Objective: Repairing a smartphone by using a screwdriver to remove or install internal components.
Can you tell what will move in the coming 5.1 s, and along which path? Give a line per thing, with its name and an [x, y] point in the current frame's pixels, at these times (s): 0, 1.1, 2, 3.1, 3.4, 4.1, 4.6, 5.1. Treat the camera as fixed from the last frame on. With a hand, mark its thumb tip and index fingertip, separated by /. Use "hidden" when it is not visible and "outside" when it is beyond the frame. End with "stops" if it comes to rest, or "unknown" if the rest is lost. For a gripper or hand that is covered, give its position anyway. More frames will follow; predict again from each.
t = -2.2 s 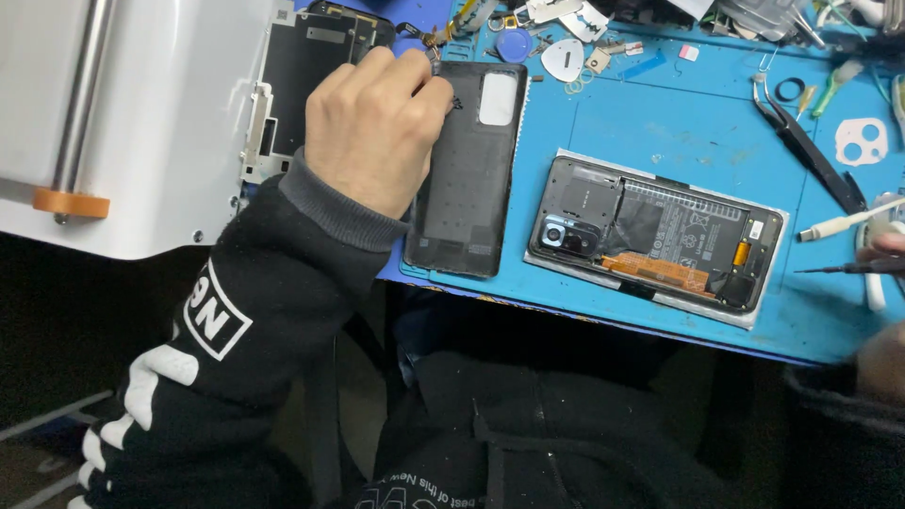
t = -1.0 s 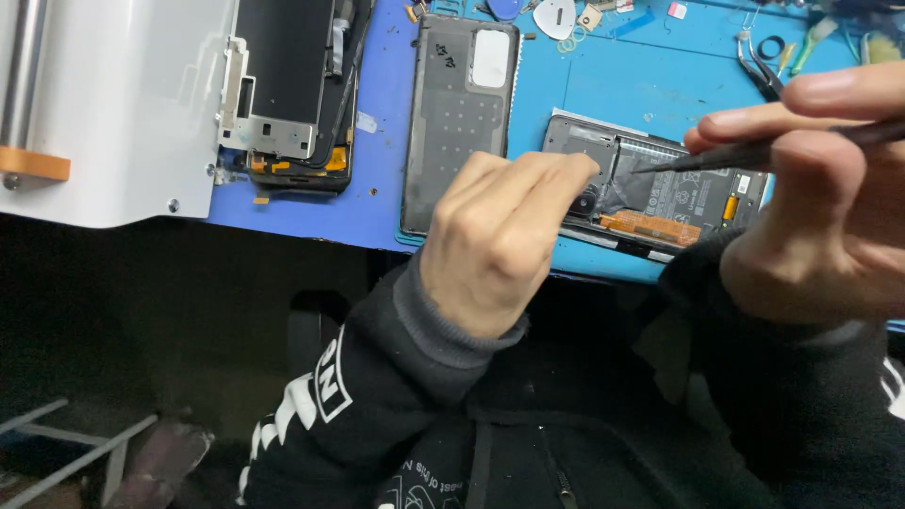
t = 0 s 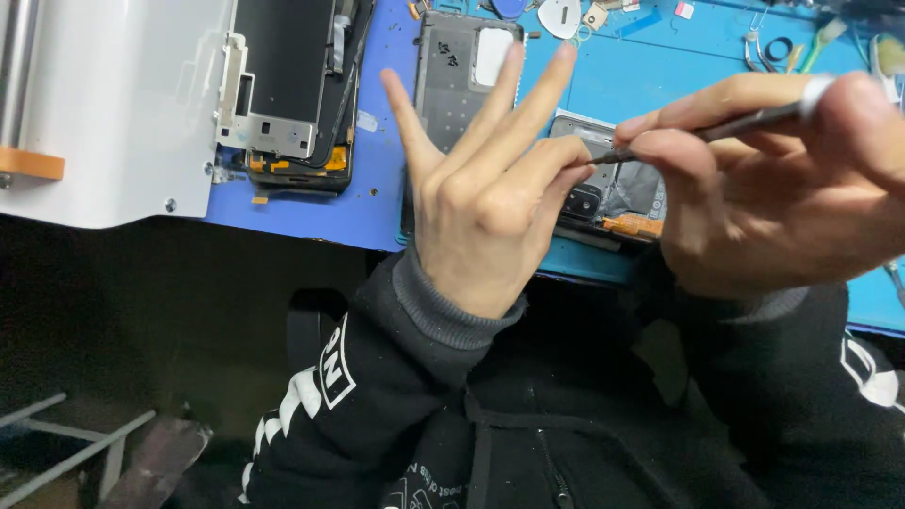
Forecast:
black precision screwdriver with silver cap: [711, 133] [634, 155] [638, 144] [659, 159] [664, 158] [846, 172] [824, 178] [814, 184]
left hand: [584, 172]/[575, 159] [587, 271]/[587, 213] [684, 247]/[714, 169] [739, 203]/[805, 121] [738, 218]/[797, 138] [445, 110]/[446, 96] [409, 40]/[429, 23] [421, 48]/[411, 46]
right hand: [661, 129]/[809, 82] [650, 146]/[708, 119] [608, 136]/[706, 101] [610, 172]/[737, 104] [615, 168]/[762, 107] [872, 168]/[842, 169] [851, 171]/[814, 186] [841, 176]/[813, 184]

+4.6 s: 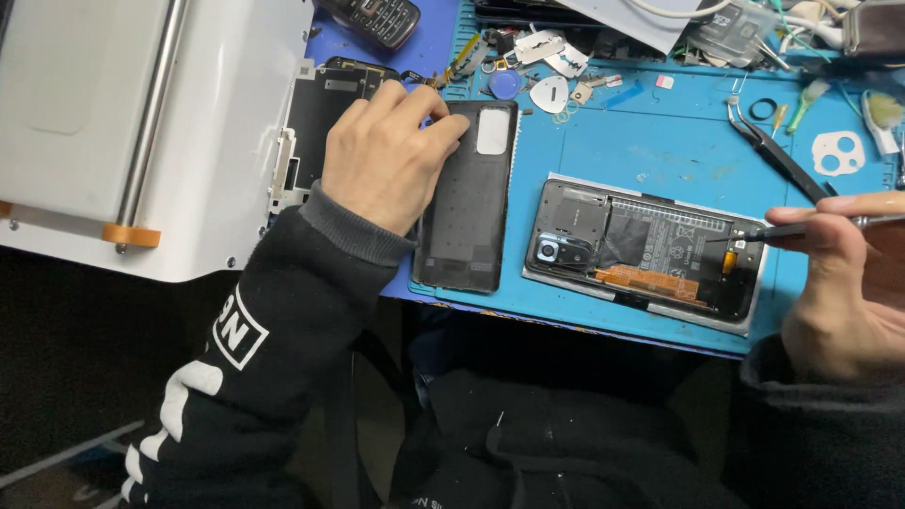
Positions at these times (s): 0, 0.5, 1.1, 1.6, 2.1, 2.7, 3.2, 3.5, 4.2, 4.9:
black precision screwdriver with silver cap: [817, 228] [808, 233] [806, 232] [734, 203] [725, 203] [658, 207] [645, 210] [653, 210] [737, 190] [738, 211]
left hand: [439, 139]/[454, 127] [448, 144]/[440, 144] [458, 188]/[447, 187] [597, 241]/[594, 227] [601, 237]/[590, 230] [616, 287]/[607, 240] [614, 285]/[605, 235] [599, 282]/[584, 208] [601, 229]/[591, 241] [626, 244]/[620, 235]
right hand: [839, 220]/[810, 235] [829, 226]/[809, 233] [829, 238]/[814, 230] [697, 202]/[739, 175] [693, 200]/[813, 156] [630, 218]/[709, 185] [626, 220]/[704, 185] [628, 218]/[708, 183] [707, 182]/[855, 161] [711, 215]/[882, 169]

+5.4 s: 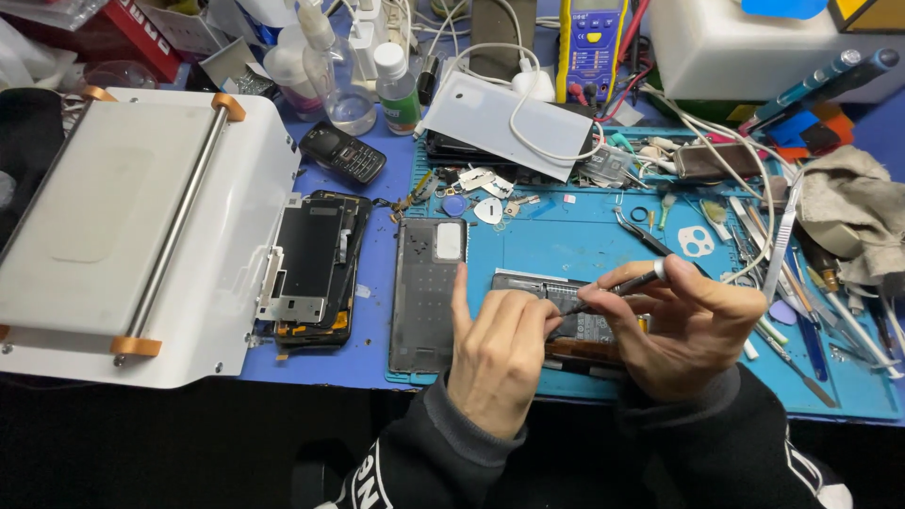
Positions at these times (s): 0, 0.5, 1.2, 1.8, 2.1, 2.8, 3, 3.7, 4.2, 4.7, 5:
black precision screwdriver with silver cap: [612, 293] [577, 277] [562, 287] [556, 294] [550, 291] [561, 296] [561, 290] [556, 285] [583, 290] [677, 278] [668, 277]
left hand: [554, 322]/[547, 317] [527, 305]/[525, 302] [518, 317]/[526, 309] [504, 320]/[508, 282] [601, 429]/[591, 343] [609, 368]/[620, 326] [608, 367]/[623, 322] [609, 370]/[621, 328] [600, 380]/[613, 332] [412, 246]/[403, 239] [417, 237]/[410, 231]
right hand: [599, 298]/[686, 260] [569, 279]/[623, 245] [565, 288]/[602, 266] [556, 291]/[587, 273] [569, 286]/[584, 265] [553, 289]/[585, 267] [561, 290]/[587, 268] [559, 293]/[584, 272] [597, 301]/[614, 274] [674, 283]/[696, 262] [663, 274]/[731, 251]

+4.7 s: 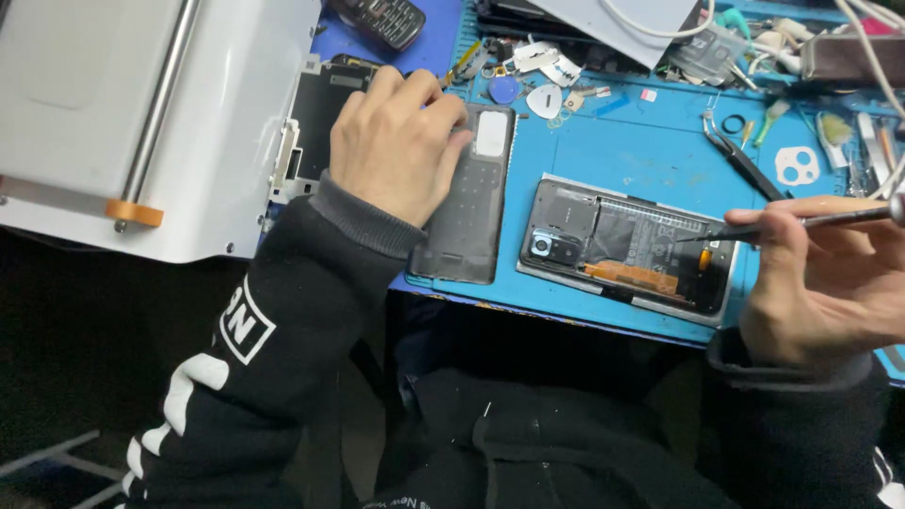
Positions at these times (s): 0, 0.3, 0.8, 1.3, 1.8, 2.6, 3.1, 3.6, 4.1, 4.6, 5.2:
black precision screwdriver with silver cap: [792, 225] [788, 222] [792, 229] [833, 199] [737, 188] [649, 173] [642, 172] [644, 174] [661, 183] [680, 165] [670, 166]
left hand: [465, 137]/[455, 127] [471, 127]/[464, 119] [475, 121]/[471, 109] [572, 225]/[556, 224] [615, 209]/[600, 198] [617, 261]/[609, 192] [606, 264]/[594, 193] [665, 303]/[696, 251] [673, 298]/[708, 241] [675, 290]/[715, 229] [677, 298]/[715, 236]
right hand: [786, 230]/[829, 208] [779, 217]/[901, 199] [788, 214]/outside [810, 180]/outside [695, 175]/[849, 125] [623, 178]/[716, 144] [619, 176]/[693, 133] [628, 182]/[702, 132] [629, 185]/[718, 136] [646, 170]/[740, 128] [631, 181]/[732, 127]

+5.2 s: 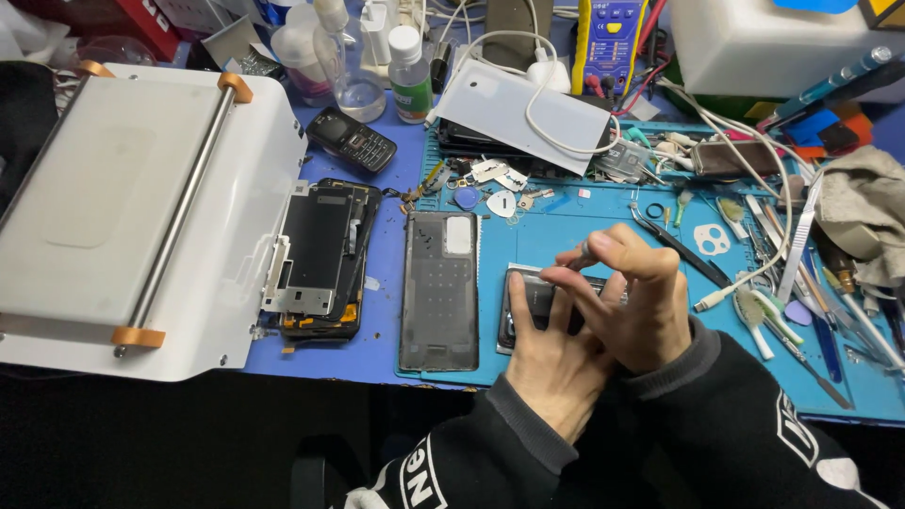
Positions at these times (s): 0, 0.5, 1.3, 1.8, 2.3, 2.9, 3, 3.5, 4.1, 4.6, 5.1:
black precision screwdriver with silver cap: [574, 264] [570, 262] [672, 288] [680, 302] [689, 306] [568, 275] [562, 275] [562, 267] [506, 266] [512, 271] [556, 288]
left hand: [618, 367]/[633, 309] [596, 366]/[619, 307] [380, 290]/[374, 281] [379, 271]/[379, 270] [375, 264]/[371, 261] [491, 319]/[484, 308] [491, 319]/[479, 313] [490, 306]/[478, 299] [509, 344]/[489, 297] [501, 337]/[480, 288] [481, 302]/[474, 307]
right hand: [552, 277]/[603, 237] [545, 272]/[601, 231] [693, 283]/[677, 289] [681, 293]/[681, 295] [685, 295]/[694, 291] [551, 279]/[632, 241] [544, 279]/[618, 242] [539, 268]/[595, 234] [503, 276]/[537, 249] [505, 278]/[544, 255] [551, 291]/[622, 260]

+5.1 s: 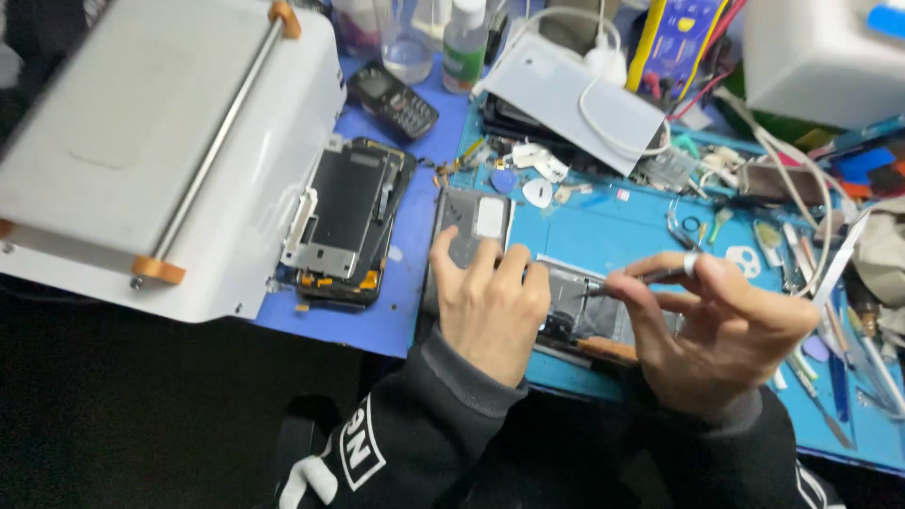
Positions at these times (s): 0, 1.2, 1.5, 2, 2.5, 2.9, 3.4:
black precision screwdriver with silver cap: [635, 280] [761, 315] [747, 310] [751, 298] [735, 269] [651, 218] [586, 242]
left hand: [537, 280]/[530, 284] [602, 293]/[603, 317] [600, 290]/[598, 308] [598, 283]/[596, 298] [593, 278]/[589, 289] [552, 259]/[539, 249] [516, 296]/[545, 267]
right hand: [622, 282]/[730, 262] [752, 314]/[881, 327] [739, 306]/[866, 314] [740, 292]/[895, 291] [721, 258]/[843, 240] [650, 230]/[760, 191] [576, 241]/[636, 222]

